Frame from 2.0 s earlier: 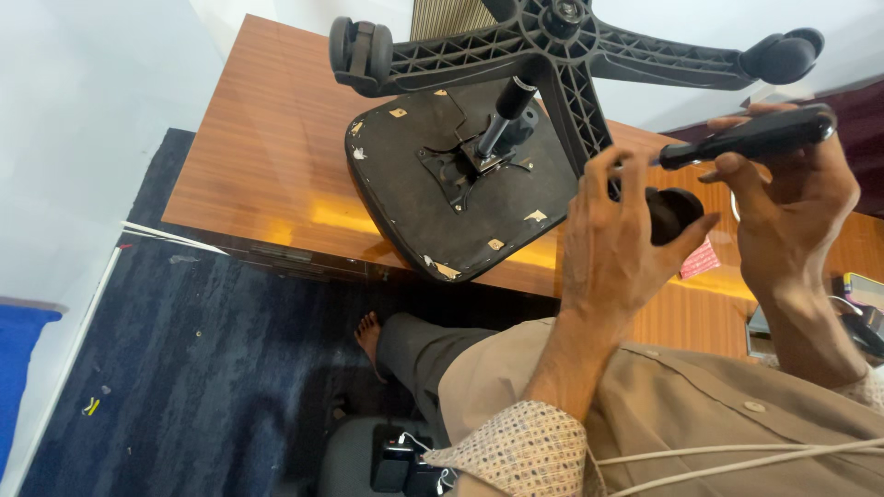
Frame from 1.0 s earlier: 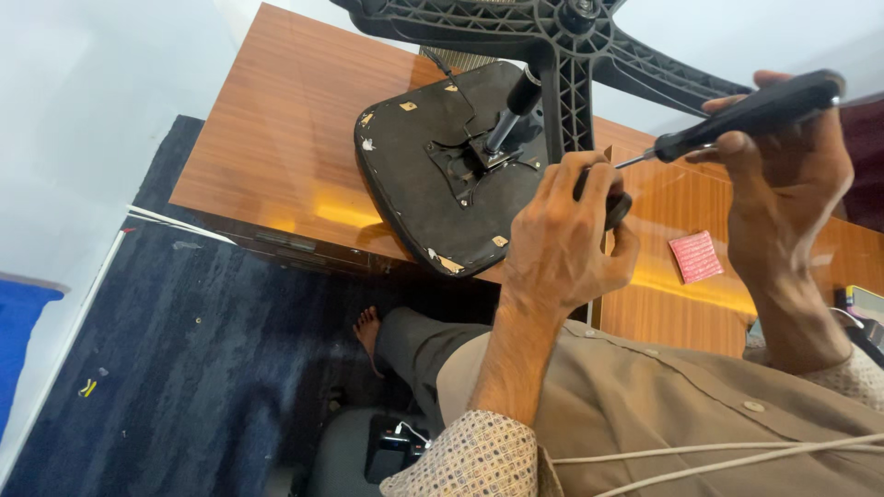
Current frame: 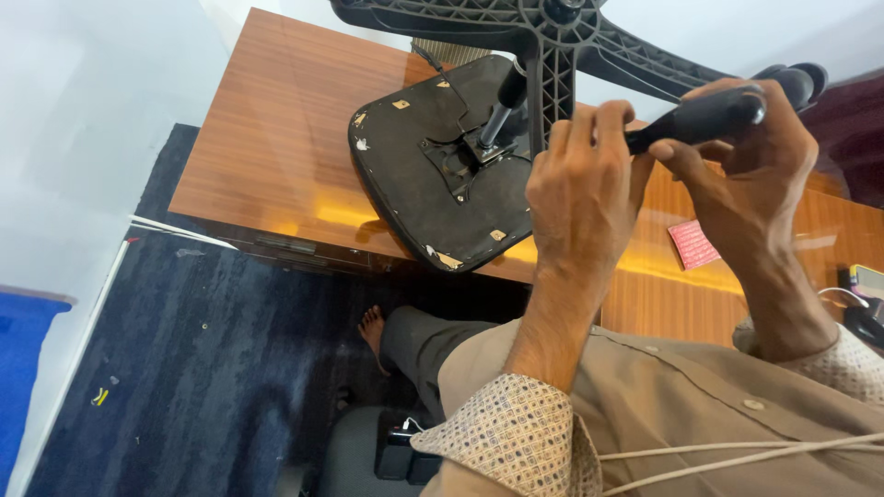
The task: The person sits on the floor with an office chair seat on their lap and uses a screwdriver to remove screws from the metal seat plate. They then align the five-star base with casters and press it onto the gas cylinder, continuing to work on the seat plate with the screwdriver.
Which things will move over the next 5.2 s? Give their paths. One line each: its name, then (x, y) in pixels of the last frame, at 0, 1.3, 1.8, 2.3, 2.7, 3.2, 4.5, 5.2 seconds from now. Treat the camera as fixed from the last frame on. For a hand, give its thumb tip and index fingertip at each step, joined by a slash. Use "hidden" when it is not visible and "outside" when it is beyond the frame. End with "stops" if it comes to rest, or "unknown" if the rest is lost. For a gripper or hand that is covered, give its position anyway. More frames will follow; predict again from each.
black-handled screwdriver: (687, 124) (687, 116) (698, 109) (693, 111) (682, 134) (677, 144) (679, 153) (675, 137)
black five-star chair base with casters: (558, 14) (557, 22) (563, 36) (563, 32) (562, 33) (558, 32) (545, 30) (544, 35)
left hand: (663, 144)/(626, 110) (664, 144)/(625, 115) (665, 138)/(645, 99) (653, 144)/(641, 110) (644, 161)/(635, 127) (647, 161)/(622, 141) (627, 181)/(628, 141) (621, 178)/(626, 126)
right hand: (656, 136)/(691, 101) (670, 129)/(702, 96) (691, 132)/(721, 87) (695, 136)/(721, 71) (668, 162)/(685, 111) (646, 155)/(686, 124) (657, 172)/(677, 129) (674, 167)/(700, 107)

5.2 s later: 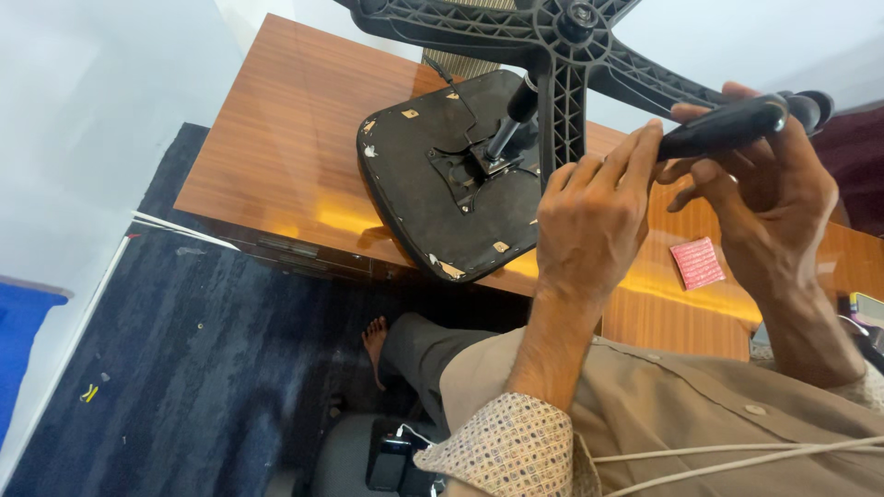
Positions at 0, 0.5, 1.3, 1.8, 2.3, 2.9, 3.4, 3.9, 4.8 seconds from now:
black-handled screwdriver: (704, 135) (708, 126) (708, 140) (682, 140) (674, 149) (659, 160) (650, 168) (668, 189) (652, 169)
black five-star chair base with casters: (573, 28) (569, 32) (572, 35) (565, 41) (558, 51) (547, 59) (546, 60) (549, 73) (551, 76)
left hand: (646, 177)/(654, 122) (647, 165)/(655, 113) (663, 175)/(654, 127) (639, 179)/(633, 137) (633, 183)/(624, 145) (619, 191)/(608, 147) (615, 190)/(603, 153) (621, 211)/(608, 167) (616, 204)/(600, 151)
right hand: (703, 165)/(732, 105) (702, 145)/(742, 98) (704, 157)/(739, 101) (681, 163)/(701, 106) (667, 171)/(690, 115) (652, 187)/(681, 130) (622, 186)/(658, 138) (623, 198)/(646, 168) (636, 195)/(661, 136)

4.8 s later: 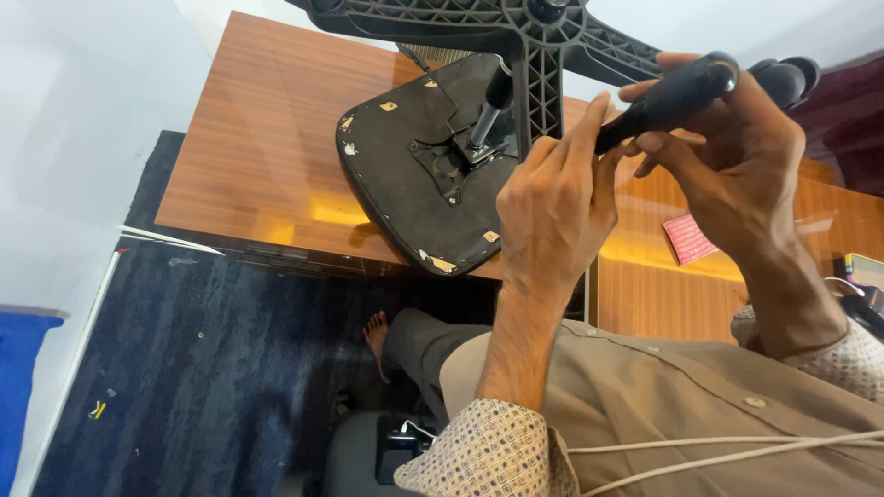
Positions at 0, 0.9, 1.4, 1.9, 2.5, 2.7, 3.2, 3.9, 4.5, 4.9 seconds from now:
black-handled screwdriver: (660, 105) (675, 91) (638, 67) (613, 81) (577, 97) (560, 102) (564, 95) (646, 72) (681, 163) (695, 179)
black five-star chair base with casters: (543, 12) (542, 13) (545, 8) (545, 6) (543, 6) (543, 5) (534, 13) (538, 13) (536, 55) (535, 66)
left hand: (621, 151)/(602, 92) (579, 170)/(563, 123) (509, 136)/(489, 103) (582, 119)/(557, 71) (554, 119)/(520, 81) (538, 131)/(533, 89) (517, 128)/(482, 67) (589, 179)/(570, 139) (611, 260)/(597, 223) (650, 207)/(615, 189)
right hand: (645, 136)/(669, 66) (663, 97)/(686, 60) (638, 70)/(661, 25) (575, 94)/(615, 53) (551, 111)/(596, 66) (550, 131)/(569, 70) (550, 111)/(578, 71) (634, 67)/(648, 49) (671, 161)/(690, 135) (658, 189)/(683, 159)

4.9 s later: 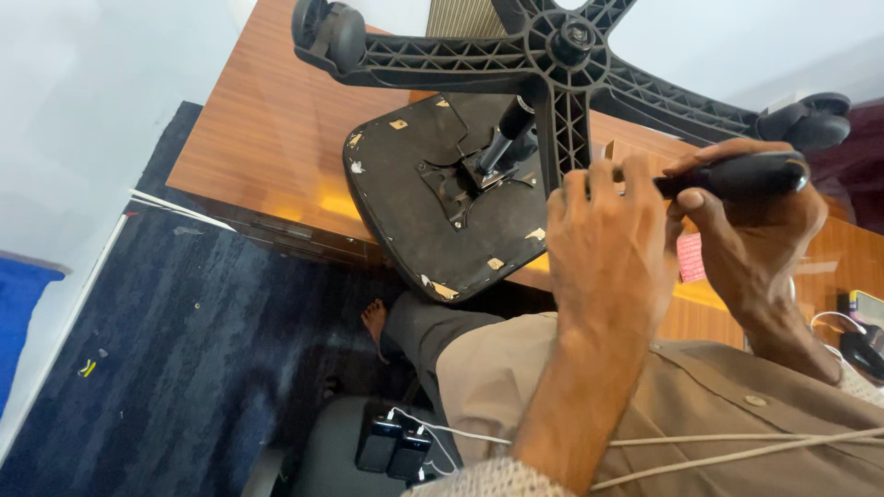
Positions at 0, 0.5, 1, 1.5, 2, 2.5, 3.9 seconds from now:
black-handled screwdriver: (718, 178) (712, 157) (716, 149) (716, 146) (721, 162) (713, 171) (748, 160)
black five-star chair base with casters: (568, 50) (567, 45) (568, 45) (568, 43) (568, 43) (565, 46) (586, 25)
left hand: (669, 204)/(636, 182) (669, 200)/(663, 136) (670, 197)/(660, 134) (680, 186)/(665, 139) (679, 196)/(667, 151) (667, 204)/(661, 155) (699, 209)/(708, 145)
right hand: (679, 186)/(707, 158) (712, 184)/(753, 123) (713, 182)/(756, 114) (699, 175)/(746, 114) (692, 174)/(711, 144) (683, 179)/(712, 148) (742, 185)/(780, 127)

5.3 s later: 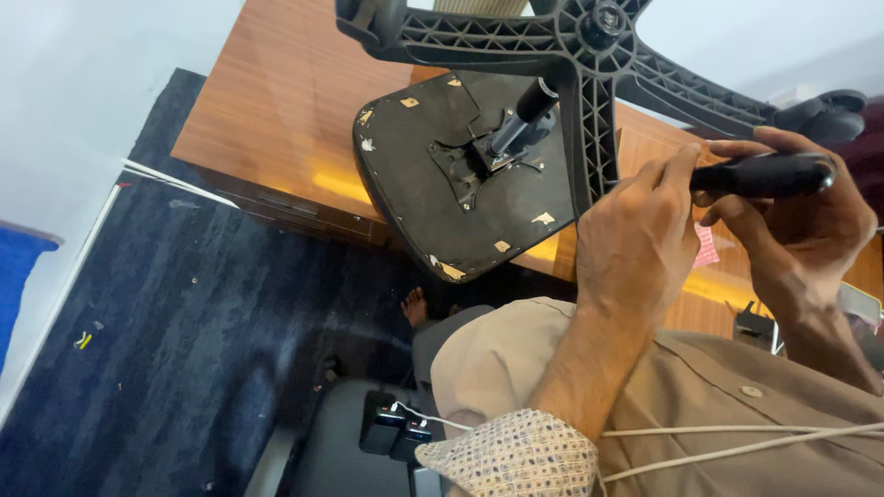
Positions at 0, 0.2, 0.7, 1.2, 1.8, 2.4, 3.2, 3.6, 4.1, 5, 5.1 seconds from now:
black-handled screwdriver: (738, 177) (736, 184) (740, 179) (737, 177) (741, 176) (739, 171) (729, 204) (731, 190) (736, 187) (749, 206) (725, 201)
left hand: (684, 210)/(694, 143) (690, 210)/(686, 146) (692, 208)/(684, 138) (708, 238)/(696, 137) (694, 219)/(694, 142) (683, 213)/(699, 152) (694, 229)/(688, 159) (697, 228)/(699, 153) (707, 207)/(706, 157) (706, 226)/(715, 180) (696, 225)/(703, 174)
right hand: (723, 202)/(762, 146) (700, 193)/(751, 164) (710, 199)/(754, 151) (722, 202)/(772, 148) (724, 203)/(767, 150) (746, 195)/(791, 138) (693, 211)/(760, 176) (708, 204)/(768, 169) (713, 203)/(777, 170) (734, 229)/(795, 194) (715, 218)/(769, 187)

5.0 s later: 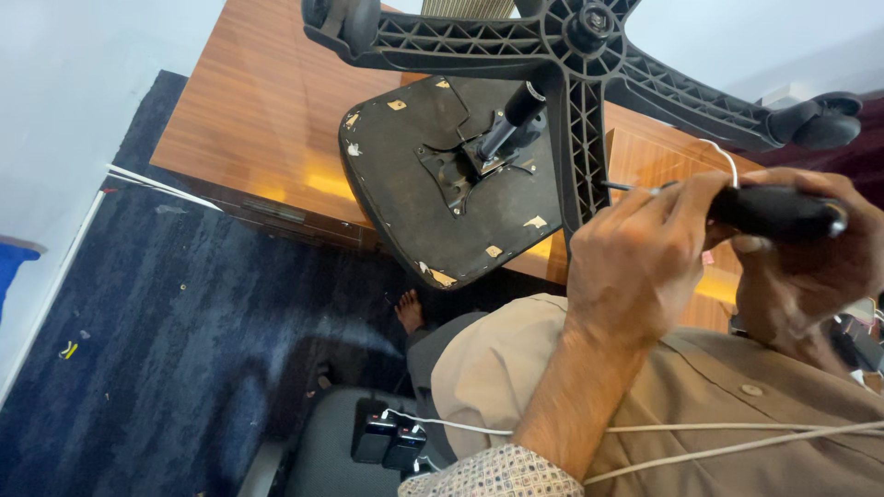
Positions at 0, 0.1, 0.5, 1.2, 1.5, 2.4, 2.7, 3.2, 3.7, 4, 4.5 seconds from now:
black-handled screwdriver: (746, 207) (722, 201) (721, 183) (719, 187) (720, 160) (720, 178) (725, 169) (712, 176) (714, 173) (713, 188) (712, 188)
left hand: (702, 228)/(712, 181) (692, 227)/(699, 175) (685, 217)/(683, 147) (676, 210)/(671, 162) (685, 194)/(683, 126) (694, 204)/(683, 142) (692, 191)/(682, 125) (682, 205)/(672, 134) (683, 208)/(680, 131) (672, 217)/(674, 160) (679, 215)/(673, 154)
right hand: (731, 230)/(793, 193) (711, 219)/(766, 187) (704, 193)/(758, 157) (690, 201)/(742, 159) (722, 177)/(777, 114) (707, 196)/(765, 148) (708, 186)/(765, 129) (703, 202)/(749, 148) (704, 194)/(756, 131) (683, 204)/(740, 166) (684, 205)/(740, 169)

